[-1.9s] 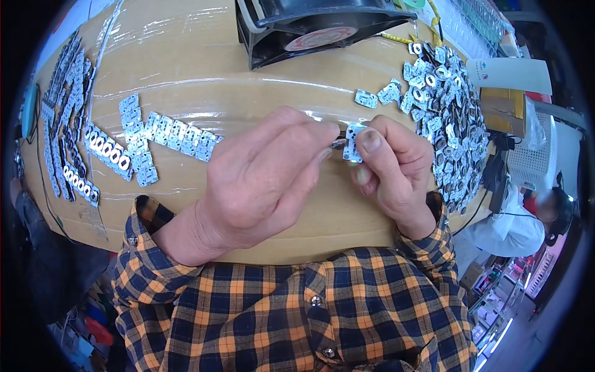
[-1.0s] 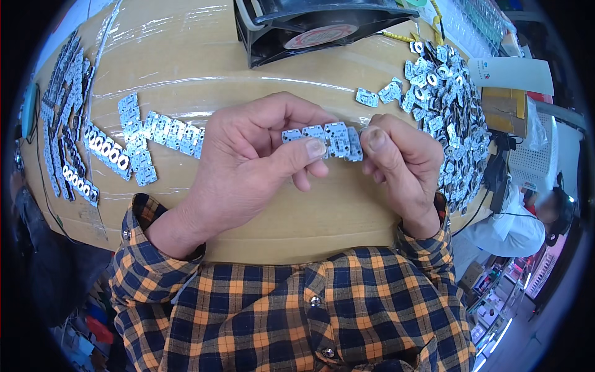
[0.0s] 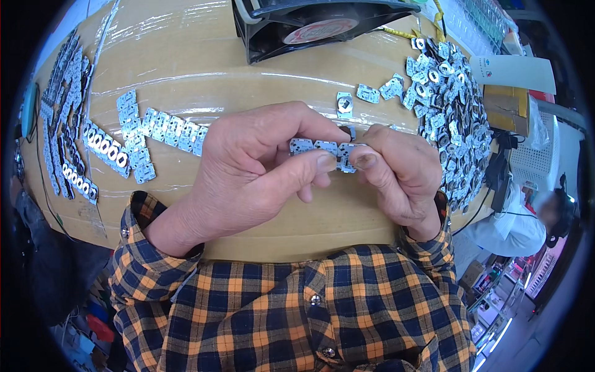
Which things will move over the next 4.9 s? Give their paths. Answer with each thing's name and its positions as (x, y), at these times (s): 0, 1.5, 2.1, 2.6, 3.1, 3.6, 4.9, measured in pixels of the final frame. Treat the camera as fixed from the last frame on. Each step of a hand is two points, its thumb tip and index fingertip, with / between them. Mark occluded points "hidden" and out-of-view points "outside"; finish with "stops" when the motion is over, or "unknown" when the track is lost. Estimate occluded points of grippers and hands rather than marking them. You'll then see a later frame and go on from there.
short circuit board strip: (323, 153) (315, 137) (317, 138) (320, 126) (326, 140) (327, 159) (323, 138)
small circuit board: hidden (356, 137) (364, 132) (372, 110) hidden hidden hidden
left hand: (323, 159)/(338, 139) (314, 142)/(327, 114) (320, 149)/(332, 122) (320, 136)/(322, 108) (324, 145)/(328, 120) (315, 161)/(324, 145) (317, 146)/(322, 127)
right hand: (354, 153)/(358, 159) (371, 116)/(363, 157) (380, 108)/(366, 142) (381, 107)/(393, 122) (362, 141)/(355, 147) (340, 166)/(343, 172) (358, 131)/(349, 160)

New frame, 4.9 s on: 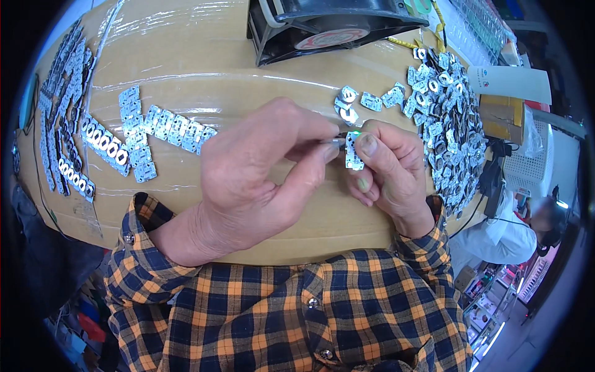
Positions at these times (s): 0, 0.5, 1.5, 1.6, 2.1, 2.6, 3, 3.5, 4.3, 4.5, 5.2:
short circuit board strip: (330, 142) (329, 136) (356, 167) (357, 163) (346, 150) (315, 167) hidden hidden hidden hidden hidden
long circuit board strip: (181, 130) (181, 130) (181, 130) (181, 130) (181, 130) (187, 146) (264, 159) (278, 126) (296, 130) (296, 134) (295, 192)
coin cell battery: hidden hidden hidden hidden hidden hidden hidden (349, 177) (366, 164) (360, 164) hidden
small circuit board: (354, 151) (341, 118) (341, 118) (341, 118) (341, 118) hidden hidden hidden hidden hidden hidden
left hand: (324, 150)/(332, 132) (322, 146)/(330, 129) (340, 169)/(345, 157) (342, 165)/(345, 153) (337, 171)/(336, 156) (180, 141)/(190, 115) (245, 157)/(254, 130) (290, 116)/(290, 94) (292, 125)/(275, 119) (293, 130)/(280, 126) (309, 201)/(308, 179)
right hand: (363, 137)/(353, 165) (371, 120)/(374, 131) (371, 142)/(357, 179) (370, 137)/(357, 175) (371, 132)/(362, 165) (374, 156)/(367, 185) (368, 139)/(353, 164) (362, 170)/(357, 195) (374, 164)/(362, 182) (369, 162)/(359, 178) (348, 186)/(357, 194)

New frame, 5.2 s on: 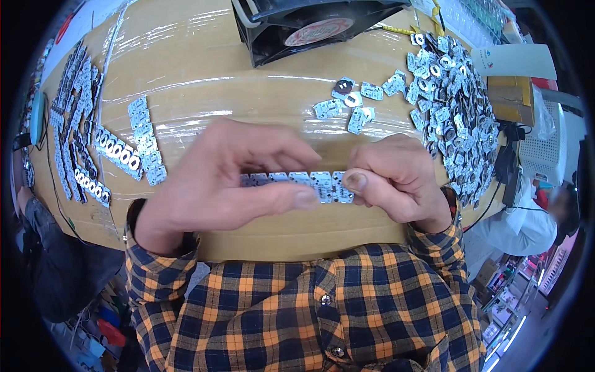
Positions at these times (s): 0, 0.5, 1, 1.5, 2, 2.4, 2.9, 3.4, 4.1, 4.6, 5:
long circuit board strip: (296, 184) (294, 149) (323, 141) (312, 141) (301, 141) (299, 141) (301, 144) (299, 140) (302, 147) (303, 158) (306, 175)
coin cell battery: hidden hidden hidden hidden (361, 89) (361, 89) (374, 98) (357, 140) (343, 144) (345, 146) hidden
small circuit board: hidden (352, 151) (344, 143) (348, 142) hidden hidden hidden hidden hidden hidden hidden
left hand: (309, 192)/(309, 171) (314, 161)/(315, 153) (304, 148)/(318, 131) (304, 150)/(321, 133) (314, 146)/(318, 138) (304, 147)/(308, 138) (306, 149)/(311, 139) (308, 147)/(311, 135) (315, 155)/(320, 141) (314, 164)/(322, 153) (315, 183)/(316, 179)
right hand: (351, 177)/(362, 185) (358, 137)/(358, 169) (350, 137)/(342, 153) (353, 131)/(350, 154) (372, 124)/(370, 140) (383, 94)/(383, 91) (377, 104)/(382, 103) (371, 132)/(356, 126) (355, 142)/(353, 131) (354, 149)/(354, 148) (345, 181)/(354, 175)

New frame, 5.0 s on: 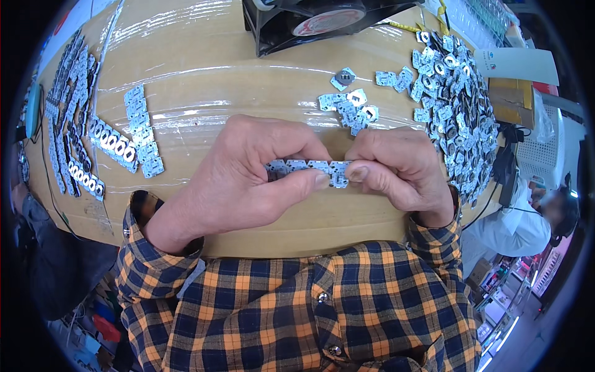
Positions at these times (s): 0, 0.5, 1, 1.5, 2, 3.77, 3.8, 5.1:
long circuit board strip: (309, 171) (318, 175) (301, 152) (331, 142) (323, 143) (320, 136) (322, 137) (338, 153)
small circuit board: hidden hidden (364, 158) (352, 143) (352, 144) hidden hidden hidden
left hand: (319, 179)/(319, 175) (338, 181)/(339, 175) (326, 162)/(334, 145) (314, 146)/(333, 129) (310, 147)/(326, 129) (324, 148)/(330, 133) (323, 146)/(330, 130) (324, 158)/(340, 140)
right hand: (349, 178)/(358, 172) (363, 159)/(359, 184) (375, 139)/(366, 171) (359, 136)/(351, 154) (359, 132)/(356, 157) (368, 122)/(362, 153) (364, 125)/(359, 154) (380, 111)/(378, 134)

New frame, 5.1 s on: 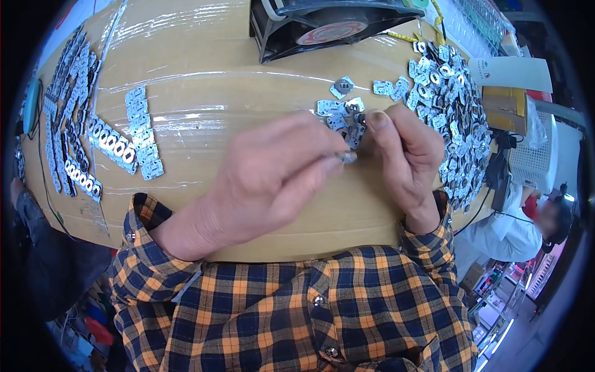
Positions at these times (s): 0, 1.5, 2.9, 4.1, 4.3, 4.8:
long circuit board strip: (338, 159) (331, 139) (341, 141) (336, 142) (337, 132) (335, 133)
left hand: (325, 163)/(341, 146) (320, 147)/(330, 133) (338, 155)/(346, 139) (337, 144)/(343, 135) (332, 142)/(339, 120) (324, 141)/(339, 120)
right hand: (379, 119)/(376, 141) (364, 127)/(356, 156) (386, 113)/(384, 132) (381, 124)/(371, 164) (369, 122)/(358, 154) (365, 126)/(362, 160)

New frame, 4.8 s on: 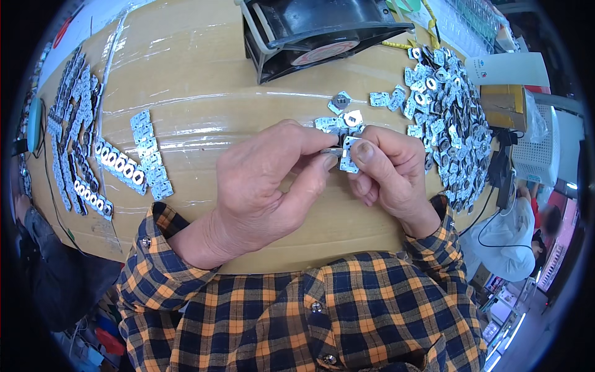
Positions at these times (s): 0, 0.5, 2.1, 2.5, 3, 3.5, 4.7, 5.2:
long circuit board strip: (330, 151) (334, 154) (351, 155) hidden hidden hidden hidden hidden
long circuit board strip: (150, 155) (150, 155) (150, 155) (150, 155) (164, 135) (290, 210) (305, 161) (330, 155)
left hand: (320, 159)/(333, 138) (324, 162)/(336, 145) (335, 174)/(335, 154) (312, 142)/(294, 133) (167, 139)/(144, 134) (299, 209)/(295, 199) (321, 164)/(325, 148) (308, 162)/(322, 145)
right hand: (360, 142)/(359, 173) (364, 137)/(363, 169) (367, 136)/(356, 171) (423, 114)/(409, 130) (376, 127)/(351, 140) (353, 169)/(346, 193) (362, 135)/(358, 168) (355, 143)/(349, 169)

